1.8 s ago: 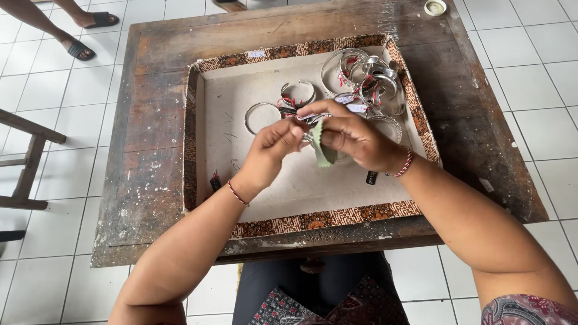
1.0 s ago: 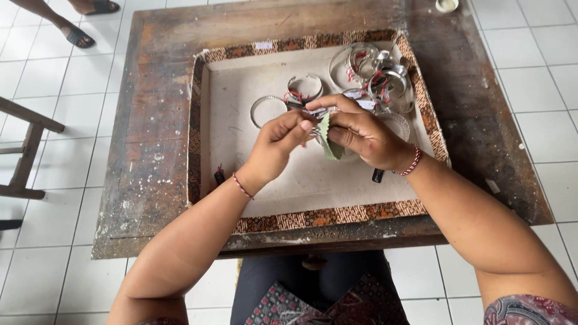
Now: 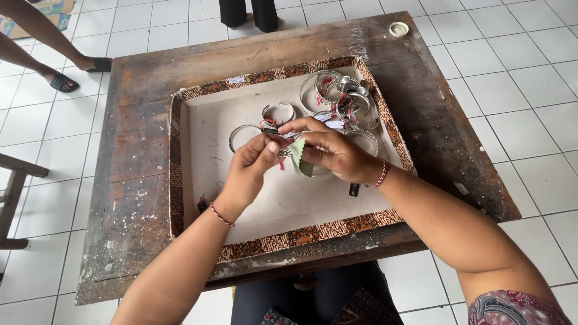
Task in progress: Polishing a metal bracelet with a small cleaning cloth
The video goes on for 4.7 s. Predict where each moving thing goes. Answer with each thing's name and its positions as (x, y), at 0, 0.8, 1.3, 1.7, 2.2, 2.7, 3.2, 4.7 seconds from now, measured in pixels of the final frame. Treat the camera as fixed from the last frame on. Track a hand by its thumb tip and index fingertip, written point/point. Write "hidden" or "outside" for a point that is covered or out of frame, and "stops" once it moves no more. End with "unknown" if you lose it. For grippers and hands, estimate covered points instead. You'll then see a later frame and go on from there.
small green polishing cloth: (300, 157) (298, 161) (298, 165) (302, 164) (299, 161) (293, 167) (291, 165) (306, 155)
braided silver bracelet with tags: (286, 149) (289, 143) (290, 146) (291, 156) (286, 150) (297, 155) (297, 156) (295, 171)
left hand: (279, 141)/(285, 151) (289, 151)/(286, 163) (289, 152)/(287, 171) (286, 151)/(287, 169) (273, 144)/(291, 138) (279, 146)/(295, 144) (275, 143)/(297, 140) (284, 152)/(298, 136)
right hand: (299, 153)/(306, 164) (294, 159)/(303, 166) (295, 165)/(300, 167) (299, 157)/(302, 169) (300, 162)/(304, 163) (297, 167)/(298, 170) (286, 171)/(295, 172) (303, 148)/(300, 153)

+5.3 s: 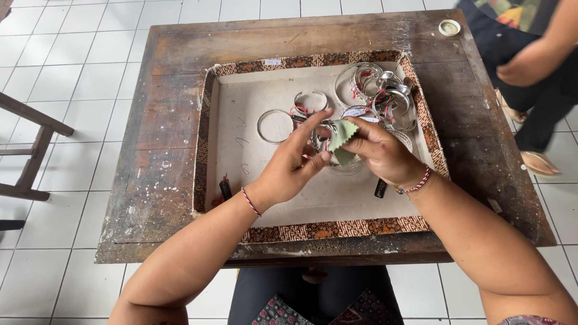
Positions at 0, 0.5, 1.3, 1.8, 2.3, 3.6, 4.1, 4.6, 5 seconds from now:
small green polishing cloth: (342, 141) (333, 139) (330, 139) (332, 136) (348, 128) (332, 159) (333, 160) (334, 158) (331, 153)
braided silver bracelet with tags: (322, 143) (323, 151) (328, 161) (326, 155) (319, 133) (332, 138) (328, 138) (327, 137) (323, 134)
left hand: (327, 151)/(328, 111) (337, 169)/(328, 109) (341, 178)/(330, 133) (338, 167)/(325, 126) (334, 157)/(316, 100) (328, 157)/(339, 118) (333, 161)/(337, 115) (328, 160)/(337, 113) (327, 159)/(333, 110)
right hand: (346, 138)/(334, 130) (324, 143)/(327, 137) (331, 139)/(342, 134) (333, 137)/(337, 129) (355, 113)/(351, 117) (324, 154)/(327, 152) (327, 154)/(327, 153) (331, 154)/(328, 152) (328, 153)/(326, 149)

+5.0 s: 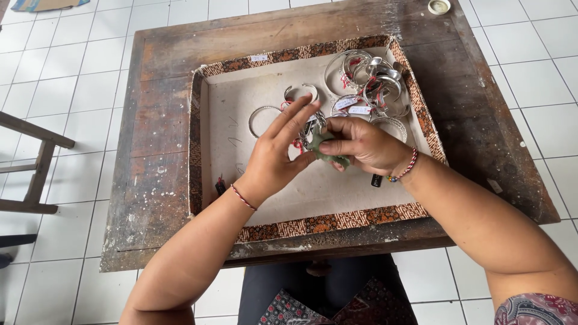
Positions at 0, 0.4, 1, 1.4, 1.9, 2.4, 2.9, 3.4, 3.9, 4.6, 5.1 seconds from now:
small green polishing cloth: (323, 146) (324, 148) (324, 134) (325, 136) (325, 139) (326, 138) (327, 137) (327, 132) (326, 134) (322, 142) (323, 142)
braided silver bracelet with tags: (312, 128) (312, 129) (316, 145) (317, 150) (320, 154) (321, 157) (322, 159) (322, 158) (321, 156) hidden hidden
left hand: (319, 152)/(319, 103) (322, 152)/(320, 102) (330, 160)/(319, 103) (333, 162)/(323, 105) (334, 167)/(327, 111) (331, 169)/(323, 114) (333, 170)/(324, 114) (333, 169)/(324, 112) (337, 170)/(324, 100) (328, 166)/(314, 99) (326, 165)/(320, 107)
right hand: (320, 146)/(318, 143) (321, 142)/(318, 142) (329, 126)/(329, 112) (327, 122)/(318, 123) (322, 120)/(319, 130) (327, 121)/(321, 135) (326, 116)/(324, 132) (328, 116)/(322, 131) (325, 113)/(323, 130) (320, 128)/(323, 135) (322, 128)/(323, 138)

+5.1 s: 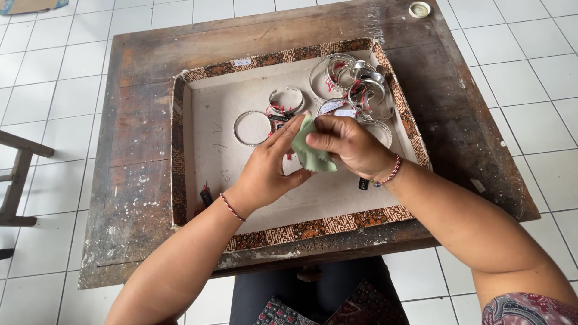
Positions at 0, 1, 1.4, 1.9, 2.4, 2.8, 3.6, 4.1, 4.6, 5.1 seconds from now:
small green polishing cloth: (310, 147) (337, 96) (298, 129) (302, 132) (312, 126) (315, 125) (300, 156) stops
braided silver bracelet with tags: hidden (308, 149) (302, 155) (299, 145) (286, 137) (291, 137) (295, 135) (295, 137) (295, 137) (299, 131)
left hand: (313, 171)/(305, 113) (317, 177)/(298, 103) (309, 174)/(290, 99) (284, 156)/(297, 110) (264, 123)/(287, 131) (268, 130)/(289, 137) (286, 138)/(291, 137) (293, 139)/(290, 137) (287, 137)/(292, 139) (288, 140)/(291, 143)
right hand: (307, 133)/(309, 143) (333, 95)/(344, 96) (320, 124)/(311, 126) (316, 126)/(310, 123) (321, 113)/(316, 121) (317, 120)/(313, 117) (301, 151)/(297, 160) (298, 152)/(303, 160) (299, 149)/(306, 160) (300, 151)/(308, 160)

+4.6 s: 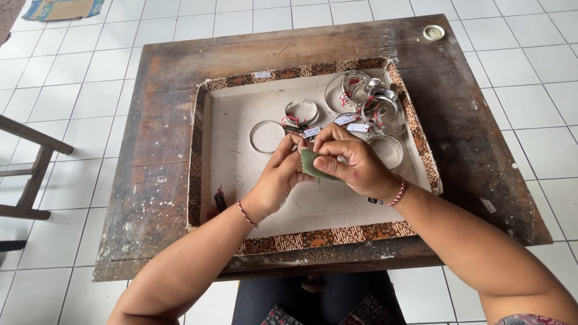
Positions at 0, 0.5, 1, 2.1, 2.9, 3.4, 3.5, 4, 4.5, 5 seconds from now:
braided silver bracelet with tags: (311, 148) (315, 143) (313, 143) (317, 144) stops
left hand: (302, 148)/(307, 150) (304, 150)/(306, 153) (311, 154)/(306, 156) (310, 154)/(306, 158) (309, 151)/(305, 156) (313, 152)/(313, 154) (312, 154)/(314, 157) (314, 158)/(316, 160) (311, 153)/(313, 160) (310, 155)/(310, 159)

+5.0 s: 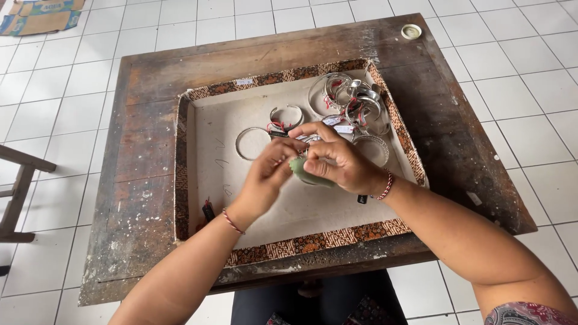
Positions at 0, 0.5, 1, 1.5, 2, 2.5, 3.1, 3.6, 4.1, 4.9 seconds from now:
small green polishing cloth: (306, 172) (307, 173) (302, 172) (302, 174) (304, 173) (304, 172) (303, 165) (307, 161) (312, 162) (306, 167)
braided silver bracelet with tags: (305, 145) (305, 145) (304, 148) (303, 148) (301, 149) (295, 154) (299, 150) (295, 152) (292, 150) (301, 147)
left hand: (297, 160)/(298, 165) (301, 160)/(295, 167) (300, 159)/(298, 171) (295, 158)/(296, 171) (294, 157)/(295, 168) (286, 152)/(289, 160) (288, 147)/(293, 156) (283, 143)/(286, 154) (272, 137)/(279, 147) (295, 159)/(301, 163)
right hand: (304, 164)/(315, 175) (303, 163)/(312, 175) (302, 166)/(308, 176) (302, 168)/(307, 177) (305, 167)/(307, 178) (306, 163)/(309, 179) (306, 161)/(311, 175) (310, 153)/(315, 168) (311, 155)/(313, 166) (310, 158)/(311, 166)

